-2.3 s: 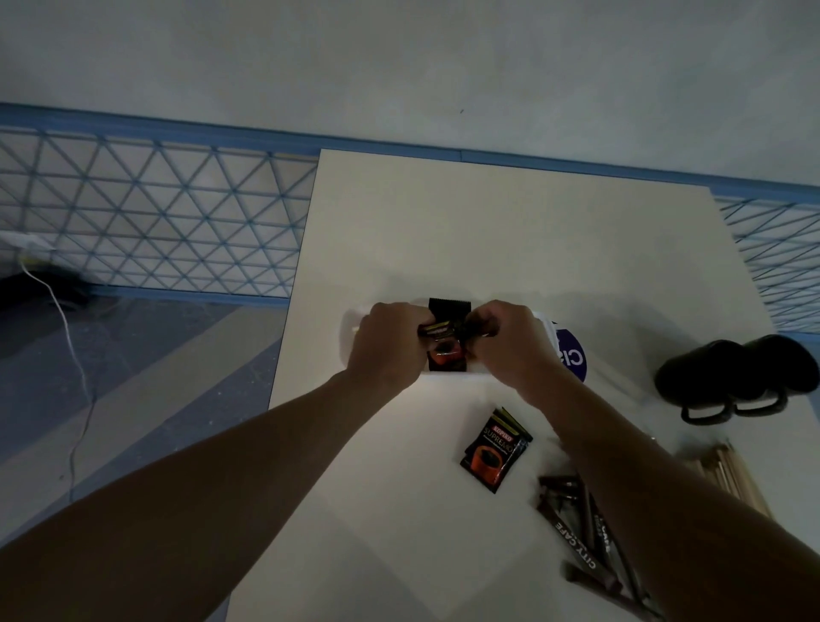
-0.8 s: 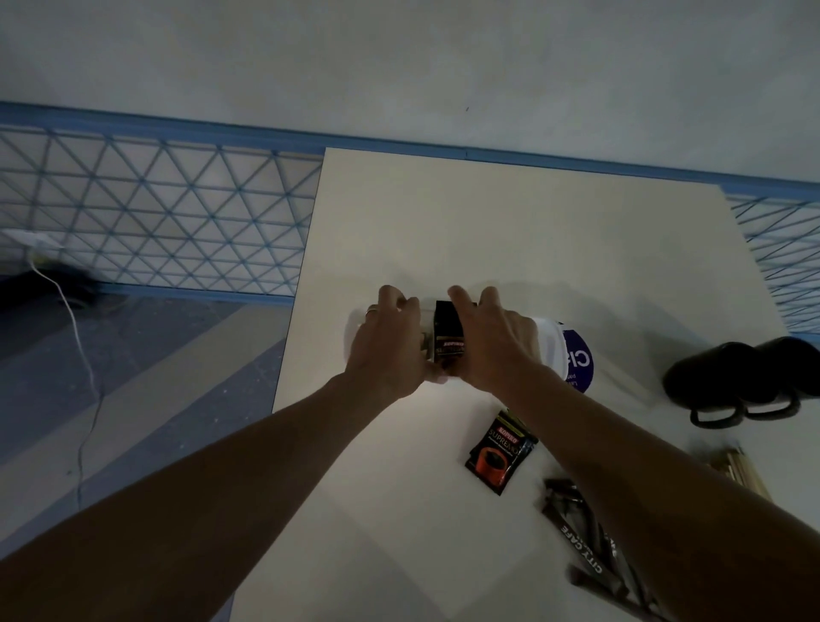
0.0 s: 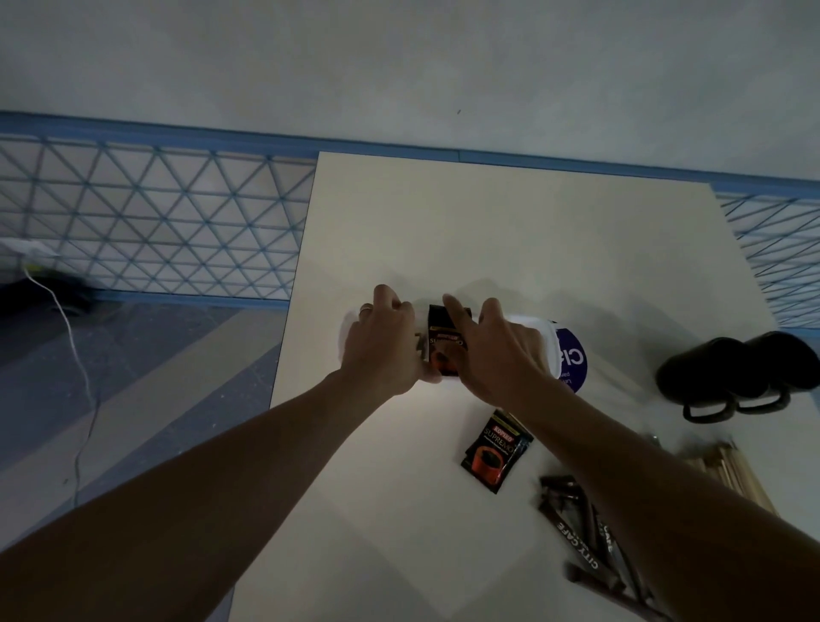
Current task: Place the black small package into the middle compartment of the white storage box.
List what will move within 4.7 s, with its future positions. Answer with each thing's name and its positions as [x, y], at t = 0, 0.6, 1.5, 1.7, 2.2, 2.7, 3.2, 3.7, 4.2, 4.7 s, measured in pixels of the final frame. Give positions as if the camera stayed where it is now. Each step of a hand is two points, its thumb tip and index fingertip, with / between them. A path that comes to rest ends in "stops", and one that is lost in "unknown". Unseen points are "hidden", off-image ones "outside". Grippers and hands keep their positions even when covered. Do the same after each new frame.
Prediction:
black coffee sachets: [497, 451] [497, 451] [494, 454] [489, 450] [477, 349] [453, 348] [447, 348] [448, 355] stops
left hand: [446, 374]/[409, 319] [473, 367]/[464, 350] [491, 471]/[474, 443] [491, 463]/[477, 441] [449, 368]/[461, 362] [444, 374]/[415, 298] [439, 379]/[410, 312] [440, 378]/[410, 313] [441, 379]/[410, 314] [439, 340]/[428, 311]
right hand: [441, 343]/[452, 287] [500, 353]/[505, 362] [487, 456]/[504, 440] [497, 455]/[497, 451] [491, 369]/[491, 356] [477, 354]/[469, 348] [469, 355]/[460, 343] [468, 336]/[459, 328] [472, 346]/[464, 332] [534, 378]/[523, 365]

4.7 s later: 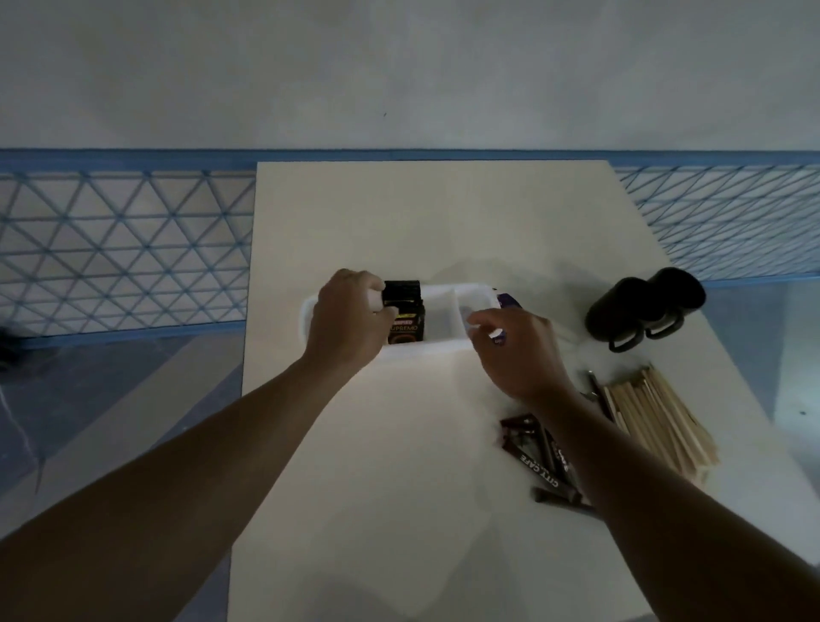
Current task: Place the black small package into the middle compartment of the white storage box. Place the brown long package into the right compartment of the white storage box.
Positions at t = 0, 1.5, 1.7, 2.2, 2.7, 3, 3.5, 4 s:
bunch of long brown packets: hidden [544, 440] [543, 440] [540, 396] [511, 451] [508, 440] [531, 430] [540, 455]
bunch of long brown packets: hidden [581, 454] [583, 450] [610, 431] [595, 436] [592, 452] [585, 492] [619, 477]
left hand: [392, 307]/[379, 284] [551, 434]/[535, 437] [554, 427]/[538, 434] [550, 386]/[543, 385] [517, 462]/[496, 435] [516, 448]/[498, 436] [538, 431]/[530, 422] [550, 445]/[523, 431]
right hand: [479, 329]/[468, 319] [583, 460]/[571, 442] [589, 455]/[572, 442] [600, 427]/[586, 420] [581, 443]/[575, 424] [565, 456]/[569, 454] [584, 513]/[577, 490] [602, 464]/[607, 467]

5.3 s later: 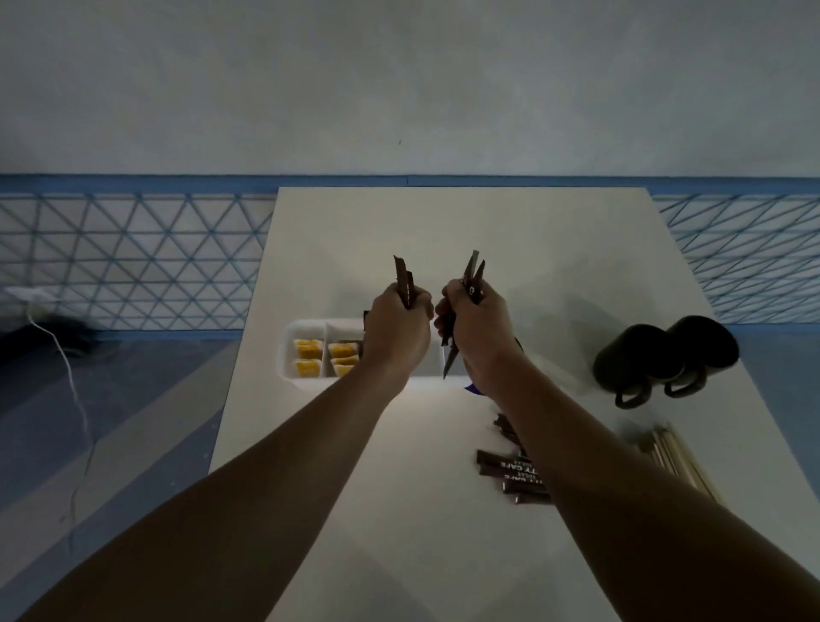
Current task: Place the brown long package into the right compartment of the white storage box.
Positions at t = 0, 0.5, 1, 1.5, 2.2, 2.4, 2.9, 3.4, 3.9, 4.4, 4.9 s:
bunch of long brown packets: [405, 292] [420, 320] [403, 337] [409, 338] [415, 342] stops
bunch of long brown packets: [463, 312] [450, 315] [421, 328] [428, 336] stops
bunch of long brown packets: hidden hidden hidden hidden hidden hidden hidden [557, 452] [551, 459] [551, 448] [525, 453]
bunch of long brown packets: hidden hidden hidden hidden hidden hidden [605, 469] [600, 460] [603, 445] [619, 447] [593, 490]
left hand: [424, 293]/[433, 298] [425, 307]/[426, 298] [394, 276]/[398, 274] [411, 316]/[402, 303] [409, 305]/[413, 305] [443, 317]/[444, 320] [533, 416]/[537, 415] [557, 452]/[569, 437] [547, 453]/[555, 443] [547, 451]/[555, 441] [514, 460]/[522, 463]
right hand: [454, 285]/[442, 295] [444, 296]/[434, 301] [413, 312]/[411, 311] [432, 326]/[443, 296] [458, 327]/[450, 319] [492, 342]/[483, 338] [606, 434]/[598, 430] [599, 455]/[601, 458] [587, 435]/[595, 441] [614, 425]/[611, 427] [574, 495]/[567, 488]

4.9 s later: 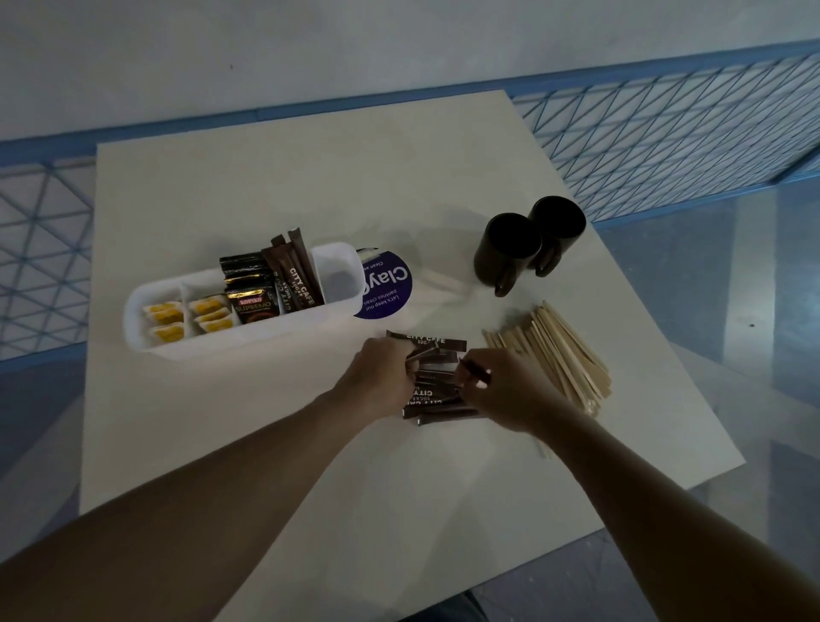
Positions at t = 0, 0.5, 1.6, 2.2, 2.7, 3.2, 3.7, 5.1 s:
bunch of long brown packets: [416, 359] [419, 380] [345, 304] [248, 247] [273, 263] [270, 267] [276, 277] [284, 274]
bunch of long brown packets: [475, 372] [458, 415] [411, 295] [320, 232] [306, 247] [301, 262] stops
left hand: [407, 368]/[416, 369] [419, 402]/[418, 386] [354, 299]/[364, 293] [265, 247]/[271, 237] [278, 252]/[268, 227] [264, 264]/[251, 226] [259, 269]/[251, 254] [361, 281]/[358, 280]
right hand: [463, 382]/[457, 378] [448, 420]/[444, 404] [399, 311]/[389, 308] [307, 239]/[298, 225] [296, 262]/[288, 242] [301, 272]/[292, 237] [300, 266]/[317, 234] [391, 274]/[393, 269]

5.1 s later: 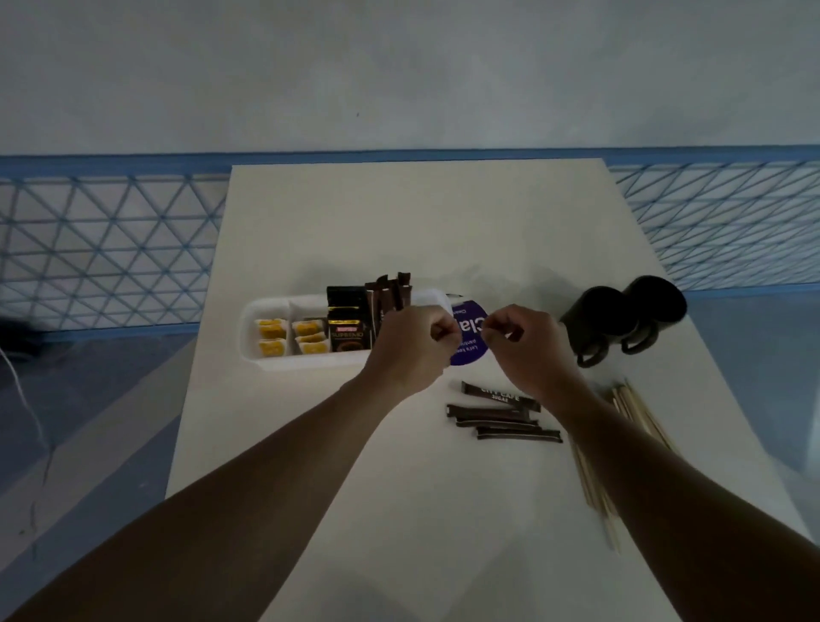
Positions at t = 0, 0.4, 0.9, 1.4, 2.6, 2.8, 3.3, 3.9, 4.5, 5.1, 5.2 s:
bunch of long brown packets: [500, 396] [505, 401] [513, 415] [497, 408] [445, 426] [439, 429] [425, 409] [374, 282] [380, 305] [387, 309] [386, 311]
bunch of long brown packets: [505, 423] [503, 425] [505, 446] [508, 457] [499, 466] [499, 463] [489, 444] [423, 289] [400, 308] stops
left hand: [459, 335]/[454, 331] [480, 392]/[492, 382] [480, 415]/[490, 403] [472, 414]/[476, 402] [449, 428]/[441, 412] [448, 429]/[438, 421] [436, 404]/[430, 399] [387, 281]/[383, 276] [375, 292]/[373, 278] [371, 293]/[373, 280] [368, 292]/[369, 278]
right hand: [485, 330]/[487, 325] [521, 421]/[510, 408] [507, 454]/[504, 423] [513, 466]/[517, 448] [483, 448]/[516, 461] [490, 453]/[504, 451] [469, 444]/[479, 434] [411, 286]/[408, 290] [405, 298]/[403, 285] [414, 319]/[411, 308] [420, 320]/[419, 305]

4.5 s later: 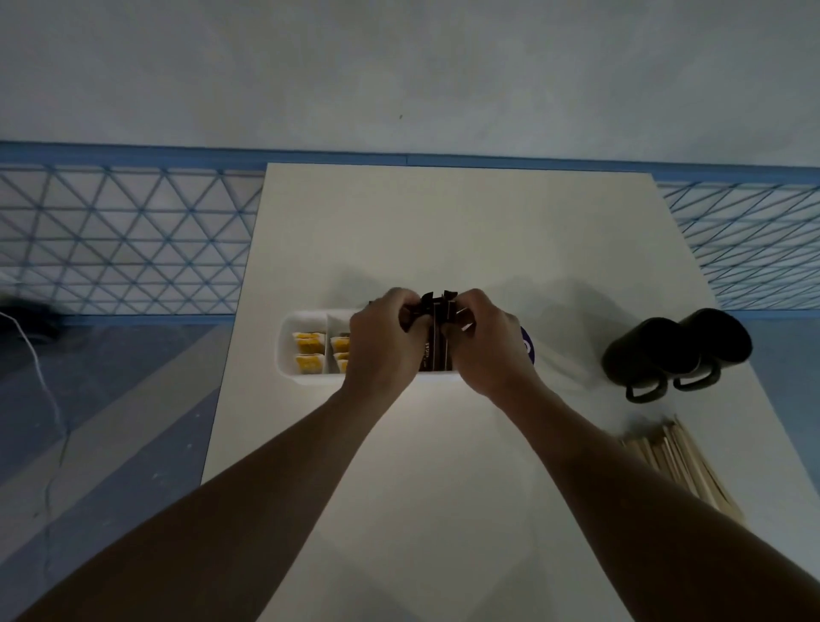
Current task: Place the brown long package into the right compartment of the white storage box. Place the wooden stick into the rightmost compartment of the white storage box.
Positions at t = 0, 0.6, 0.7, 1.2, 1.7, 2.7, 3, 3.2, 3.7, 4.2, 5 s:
bunch of wooden stir sticks: [638, 495] [638, 495] [638, 495] [638, 495] [638, 495] [647, 500] [641, 499] [645, 499] [644, 493] [646, 480] [607, 454]
bunch of wooden stir sticks: [696, 466] [696, 466] [696, 466] [696, 466] [696, 466] [651, 484] [647, 482] [648, 483] [651, 482] [657, 482] [656, 466]
left hand: [425, 314]/[422, 298] [420, 314]/[422, 300] [417, 313]/[418, 298] [469, 373]/[469, 374] [581, 455]/[580, 458] [682, 486]/[663, 476] [686, 492]/[648, 466] [680, 482]/[669, 480] [687, 481]/[664, 471] [671, 474]/[665, 475] [624, 469]/[617, 466]
right hand: [454, 320]/[452, 306] [461, 343]/[458, 331] [468, 344]/[467, 328] [519, 400]/[509, 392] [654, 469]/[640, 463] [695, 483]/[691, 479] [695, 483]/[684, 487] [691, 477]/[684, 486] [696, 489]/[686, 490] [703, 491]/[693, 493] [707, 491]/[685, 493]

